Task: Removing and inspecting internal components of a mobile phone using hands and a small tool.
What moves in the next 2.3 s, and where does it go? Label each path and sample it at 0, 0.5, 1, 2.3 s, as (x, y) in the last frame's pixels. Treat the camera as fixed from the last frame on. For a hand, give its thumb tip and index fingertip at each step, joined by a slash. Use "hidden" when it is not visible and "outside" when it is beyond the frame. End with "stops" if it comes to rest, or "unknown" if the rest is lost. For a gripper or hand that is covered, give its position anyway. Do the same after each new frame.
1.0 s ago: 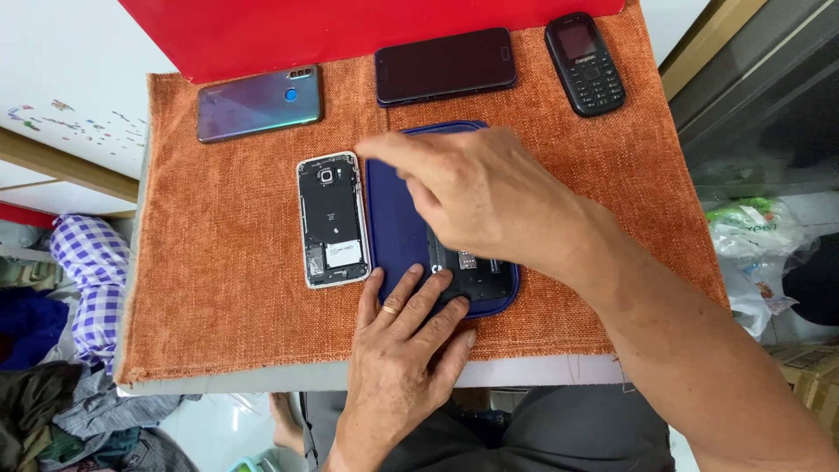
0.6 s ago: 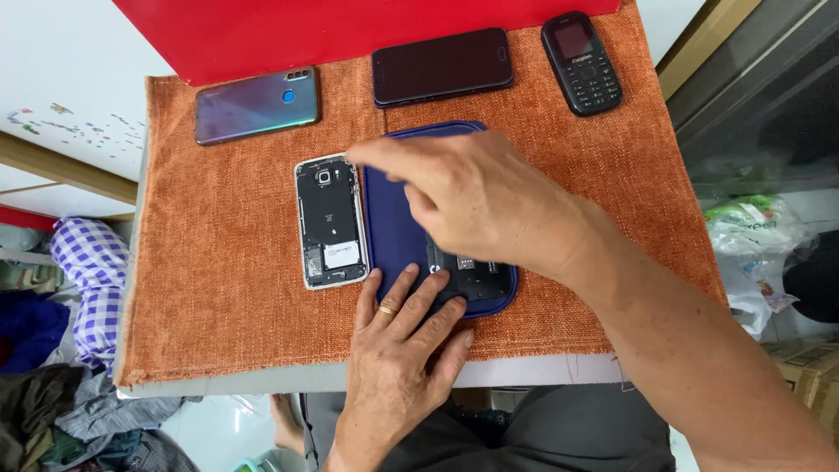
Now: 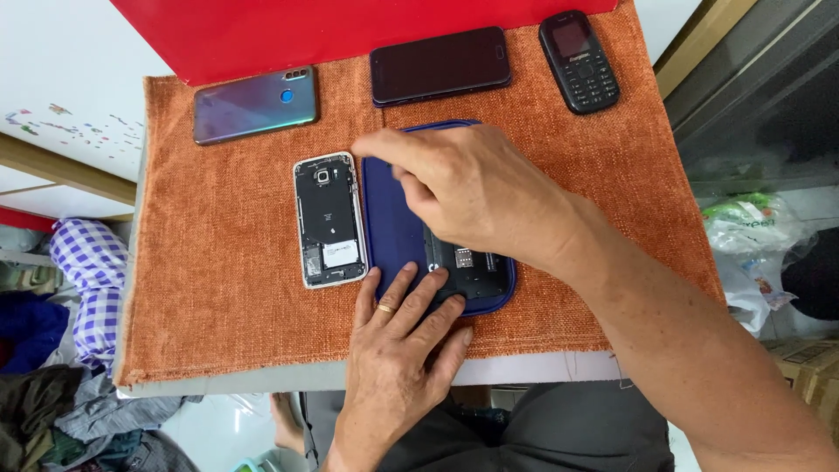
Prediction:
right hand: (404, 173)/(365, 146) (415, 193)/(349, 167) (402, 161)/(386, 139) (407, 177)/(365, 161)

